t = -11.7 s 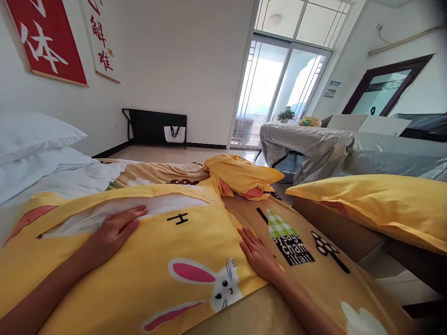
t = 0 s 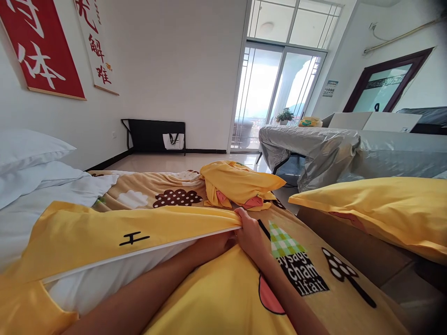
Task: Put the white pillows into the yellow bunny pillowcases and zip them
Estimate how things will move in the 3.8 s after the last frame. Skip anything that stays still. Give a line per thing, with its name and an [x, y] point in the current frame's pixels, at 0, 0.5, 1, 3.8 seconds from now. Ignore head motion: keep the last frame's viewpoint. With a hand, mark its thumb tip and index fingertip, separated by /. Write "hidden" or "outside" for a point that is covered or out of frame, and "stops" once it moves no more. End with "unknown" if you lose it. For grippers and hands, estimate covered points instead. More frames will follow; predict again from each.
left hand: [238, 238]/[245, 226] [241, 239]/[248, 229] [239, 242]/[245, 229] [232, 228]/[241, 217]
right hand: [242, 229]/[231, 216] [240, 225]/[231, 221] [239, 227]/[228, 219] [230, 220]/[222, 212]

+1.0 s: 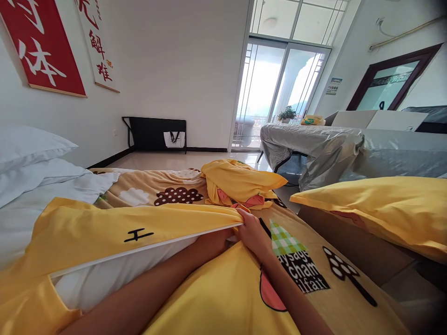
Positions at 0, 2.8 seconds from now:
left hand: [240, 240]/[246, 228] [233, 226]/[242, 216]
right hand: [240, 225]/[230, 218] [231, 218]/[224, 211]

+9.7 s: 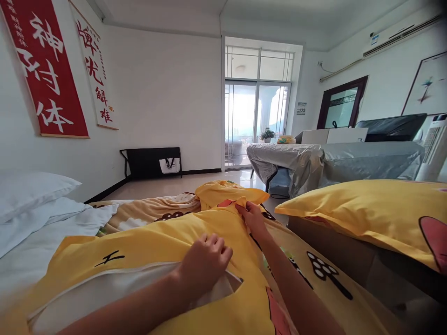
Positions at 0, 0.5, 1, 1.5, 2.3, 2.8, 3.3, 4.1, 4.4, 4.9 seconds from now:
yellow bunny pillowcase with white pillow inside: [150, 272] [130, 297] [154, 289] [149, 288] [123, 304] [133, 295] [145, 294] [149, 302] [149, 305] [152, 316]
left hand: [222, 258]/[223, 258] outside [214, 190]/[206, 194] [188, 197]/[181, 196] [175, 205]/[157, 215] [206, 139]/[197, 142] [217, 148]/[212, 147] [232, 146]/[220, 151] [241, 147]/[218, 153] [249, 166]/[233, 164]
right hand: [235, 204]/[235, 208] [238, 179]/[237, 183] [235, 153]/[237, 161] [231, 154]/[226, 155] [221, 153]/[218, 155] [216, 100]/[221, 121] [233, 158]/[233, 156] [241, 206]/[232, 191] [236, 202]/[227, 194] [244, 154]/[246, 164]

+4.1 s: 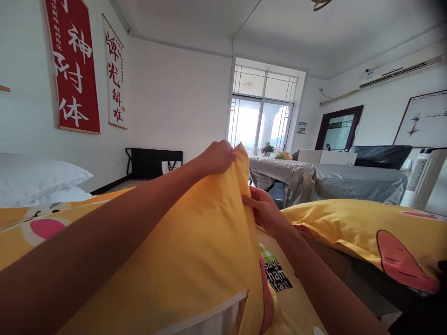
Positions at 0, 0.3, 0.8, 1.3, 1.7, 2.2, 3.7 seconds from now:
yellow bunny pillowcase with white pillow inside: [171, 256] [172, 256] [177, 259] [169, 258] [159, 261] stops
left hand: [236, 158]/[228, 161] [242, 159]/[226, 162] [246, 173]/[235, 170] [220, 196]/[217, 193] [208, 194]/[202, 189] [214, 197]/[212, 195] [227, 162]/[222, 169]
right hand: [239, 201]/[233, 191] [235, 197]/[229, 192] [244, 164]/[245, 171] [240, 161]/[244, 175] [242, 164]/[247, 176] [236, 168]/[239, 177] [232, 200]/[230, 196]

